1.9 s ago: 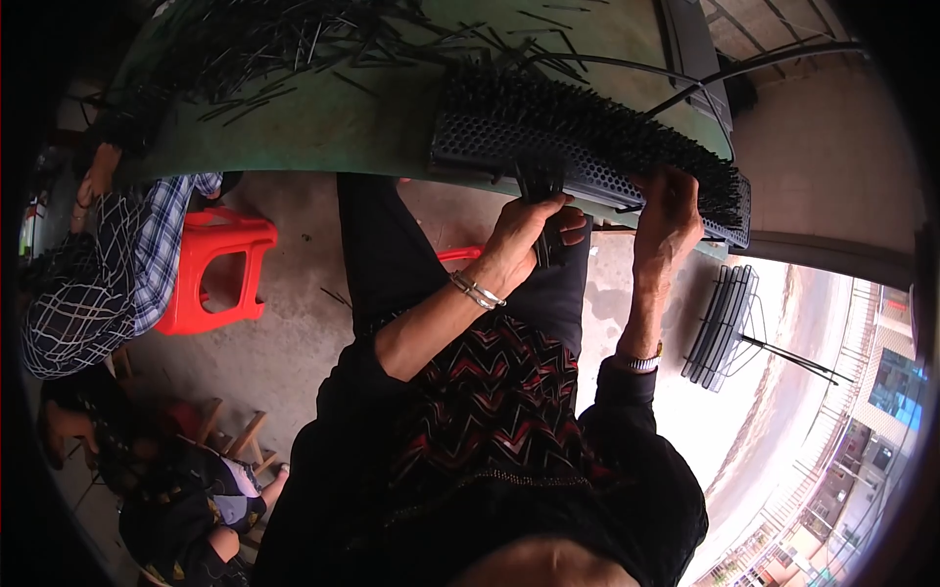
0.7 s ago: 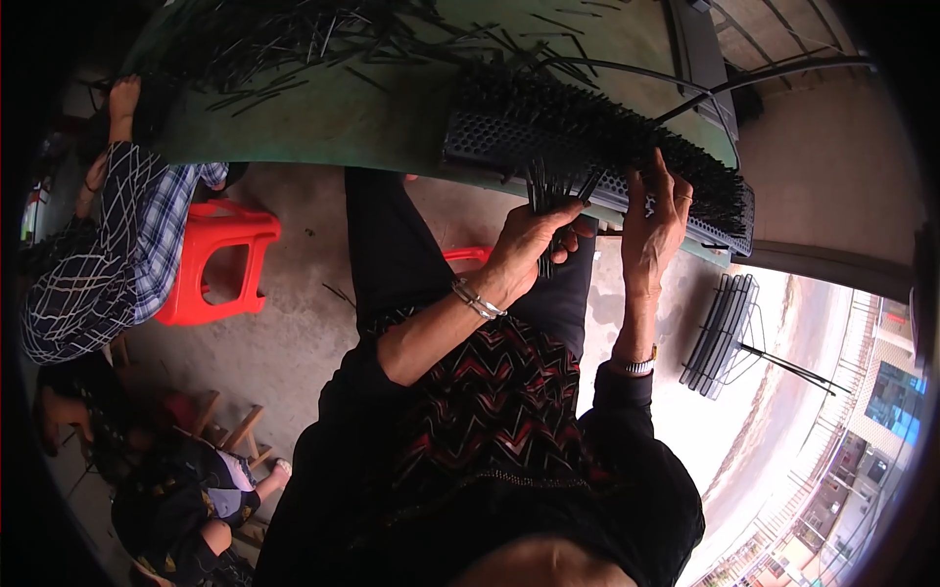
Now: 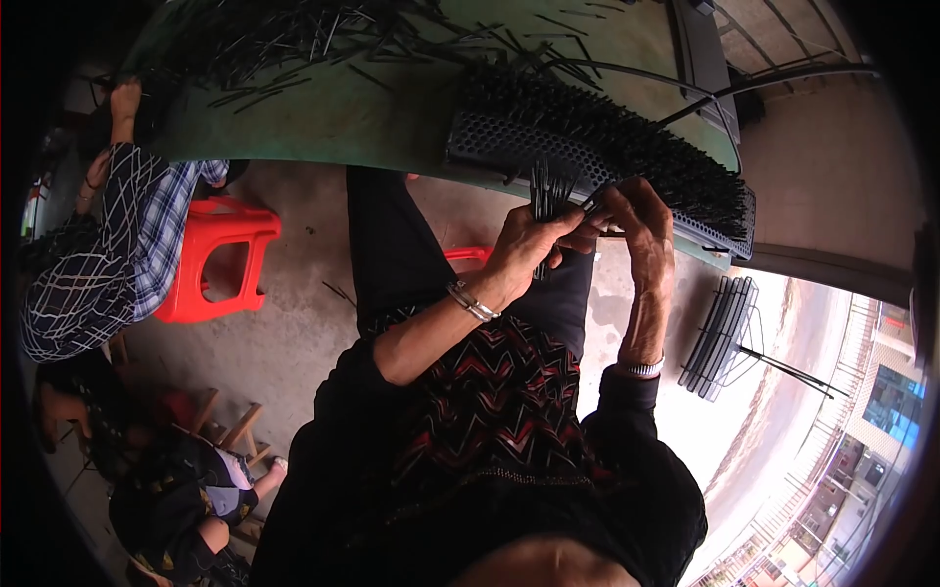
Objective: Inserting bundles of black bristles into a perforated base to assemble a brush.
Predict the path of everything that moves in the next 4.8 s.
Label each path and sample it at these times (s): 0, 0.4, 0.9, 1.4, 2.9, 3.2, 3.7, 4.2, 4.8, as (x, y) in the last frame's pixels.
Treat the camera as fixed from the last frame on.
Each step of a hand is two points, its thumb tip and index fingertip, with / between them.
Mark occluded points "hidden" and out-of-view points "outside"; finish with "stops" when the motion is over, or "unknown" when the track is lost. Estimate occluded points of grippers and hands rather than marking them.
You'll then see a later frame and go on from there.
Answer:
bundle of black bristles: (549, 210) (554, 206) (529, 203) (542, 205) (553, 205) (554, 201) (556, 203) (533, 194) (547, 202)
left hand: (578, 210)/(586, 224) (578, 212)/(577, 233) (563, 193)/(568, 200) (562, 191)/(575, 200) (582, 205)/(582, 223) (577, 206)/(584, 227) (580, 209)/(581, 232) (554, 177)/(564, 203) (566, 192)/(579, 207)
right hand: (614, 189)/(609, 194) (617, 190)/(608, 190) (665, 173)/(659, 164) (661, 164)/(661, 156) (605, 177)/(599, 170) (595, 192)/(590, 190) (603, 196)/(597, 195) (660, 170)/(654, 165) (650, 159)/(650, 153)

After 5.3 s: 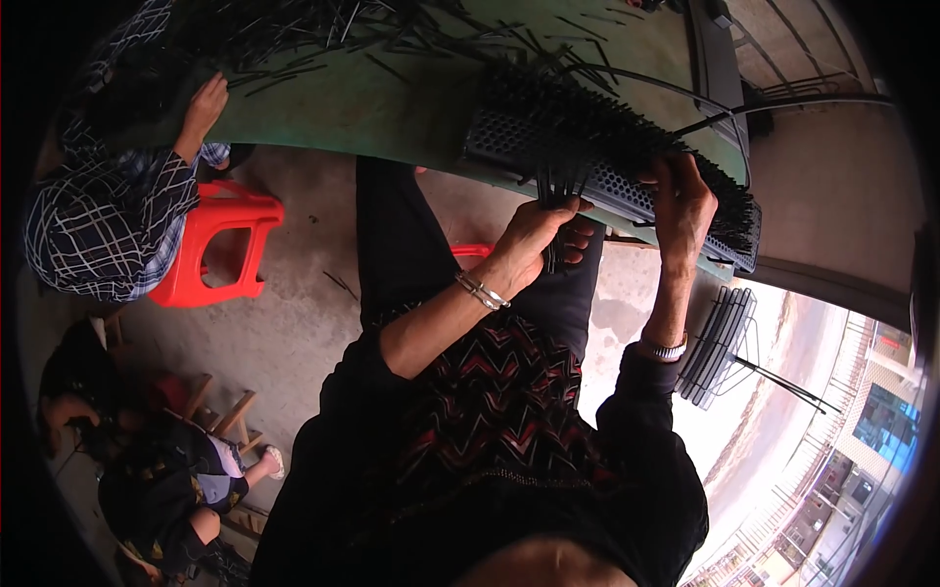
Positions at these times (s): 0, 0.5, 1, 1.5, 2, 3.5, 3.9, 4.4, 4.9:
left hand: (576, 199)/(585, 211) (580, 202)/(589, 215) (581, 199)/(588, 214) (591, 206)/(600, 217) (591, 220)/(597, 239) (579, 195)/(593, 213) (573, 197)/(588, 211) (572, 201)/(586, 210) (574, 191)/(583, 206)
right hand: (662, 160)/(661, 155) (646, 158)/(645, 148) (639, 158)/(644, 143) (611, 189)/(609, 185) (620, 190)/(610, 192) (667, 154)/(667, 155) (658, 151)/(657, 151) (639, 149)/(639, 147) (635, 150)/(637, 138)

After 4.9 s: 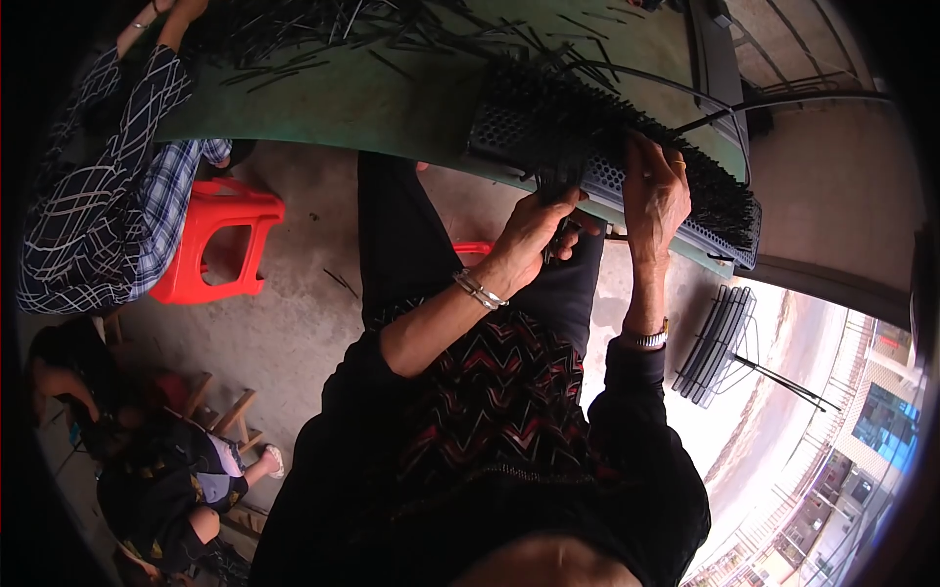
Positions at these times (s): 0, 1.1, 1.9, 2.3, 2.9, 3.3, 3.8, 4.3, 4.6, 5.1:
left hand: (576, 189)/(584, 204) (593, 208)/(595, 221) (584, 200)/(582, 226) (574, 193)/(580, 214) (574, 208)/(574, 241) (578, 212)/(578, 239) (570, 196)/(581, 211) (572, 197)/(584, 213) (572, 198)/(583, 214) (567, 194)/(581, 206)
right hand: (636, 148)/(638, 136) (608, 190)/(607, 196) (609, 189)/(600, 191) (603, 190)/(594, 193) (614, 189)/(605, 194) (613, 188)/(604, 191) (665, 161)/(660, 152) (655, 155)/(653, 144) (647, 158)/(647, 146) (651, 150)/(650, 143)

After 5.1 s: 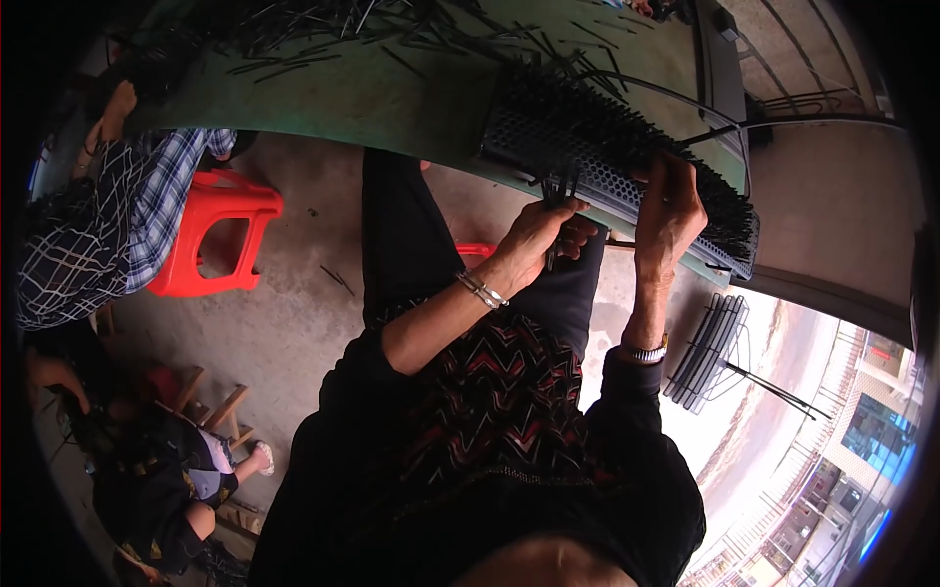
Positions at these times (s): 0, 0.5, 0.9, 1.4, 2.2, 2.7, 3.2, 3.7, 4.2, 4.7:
bundle of black bristles: (557, 201) (557, 204) (558, 205) (562, 207) (574, 215) (573, 216) (549, 214) (561, 205) stops
left hand: (575, 200)/(588, 213) (572, 202)/(586, 209) (574, 203)/(589, 216) (581, 208)/(595, 221) (600, 223)/(609, 238) (598, 226)/(599, 245) (574, 217)/(579, 234) (586, 195)/(594, 218) (577, 195)/(586, 220) (581, 205)/(588, 228)
right hand: (660, 162)/(659, 155) (657, 163)/(656, 158) (643, 157)/(644, 153) (637, 157)/(640, 147) (617, 195)/(603, 189) (610, 201)/(601, 198) (662, 190)/(653, 183) (667, 165)/(665, 162) (658, 159)/(655, 157) (655, 150)/(655, 149)

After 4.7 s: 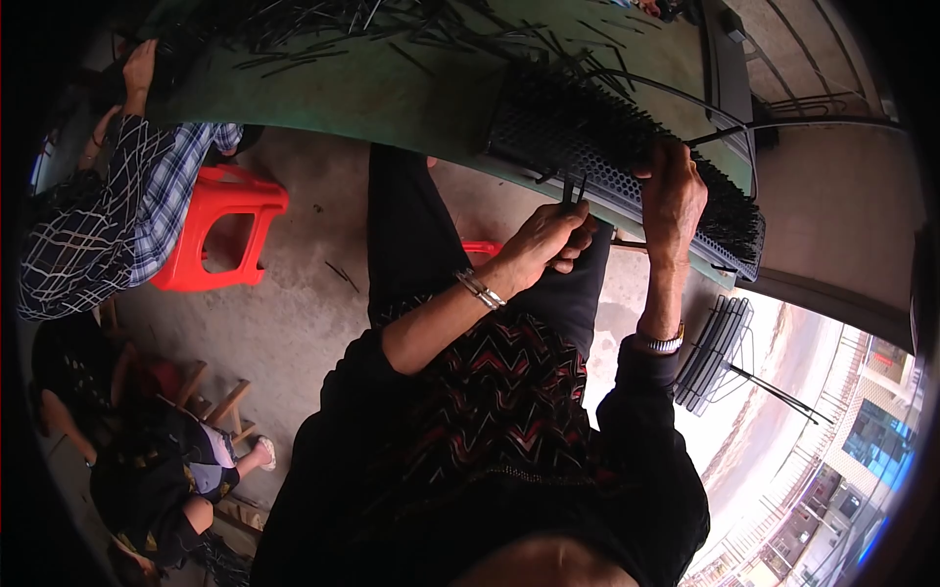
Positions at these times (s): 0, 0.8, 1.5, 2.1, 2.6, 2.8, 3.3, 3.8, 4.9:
bundle of black bristles: (570, 198) (567, 196) (573, 200) (586, 217) (602, 208) (605, 213) (607, 219) (603, 218) (611, 224)
left hand: (588, 202)/(595, 226) (585, 200)/(589, 226) (589, 205)/(595, 228) (601, 223)/(608, 250) (623, 219)/(615, 238) (618, 221)/(614, 246) (621, 227)/(618, 251) (613, 220)/(612, 246) (615, 229)/(618, 260)
right hand: (662, 148)/(662, 148) (639, 157)/(641, 143) (634, 148)/(641, 136) (630, 211)/(626, 203) (685, 195)/(688, 188) (673, 190)/(675, 180) (649, 207)/(652, 194) (694, 205)/(694, 200) (665, 196)/(669, 190)

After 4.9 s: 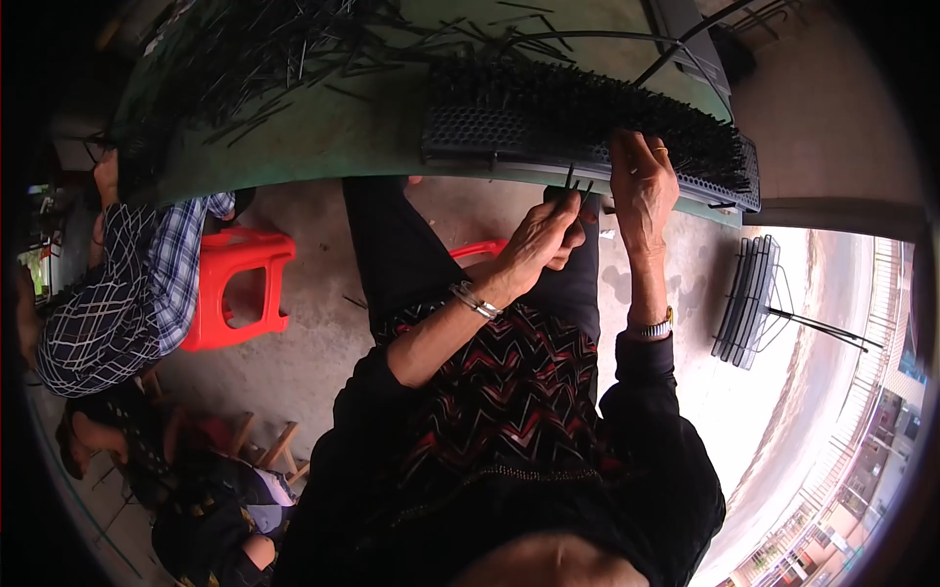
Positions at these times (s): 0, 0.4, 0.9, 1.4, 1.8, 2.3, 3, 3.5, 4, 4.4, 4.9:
bundle of black bristles: (571, 189) (573, 196) (578, 190) (582, 190) (582, 194) (593, 197) (608, 218) hidden hidden hidden hidden
left hand: (576, 192)/(592, 224) (582, 196)/(596, 220) (583, 195)/(595, 221) (588, 197)/(602, 225) (588, 198)/(604, 221) (597, 206)/(609, 240) (611, 220)/(619, 254) (590, 220)/(602, 239) (565, 220)/(583, 238) (381, 136)/(414, 140) (257, 90)/(280, 94)
right hand: (622, 144)/(624, 136) (628, 189)/(623, 189) (675, 147)/(671, 137) (631, 144)/(634, 130) (628, 190)/(625, 187) (672, 147)/(672, 138) (632, 199)/(624, 199) (679, 158)/(678, 154) (648, 158)/(653, 148) (548, 65)/(547, 63) (307, 24)/(328, 22)

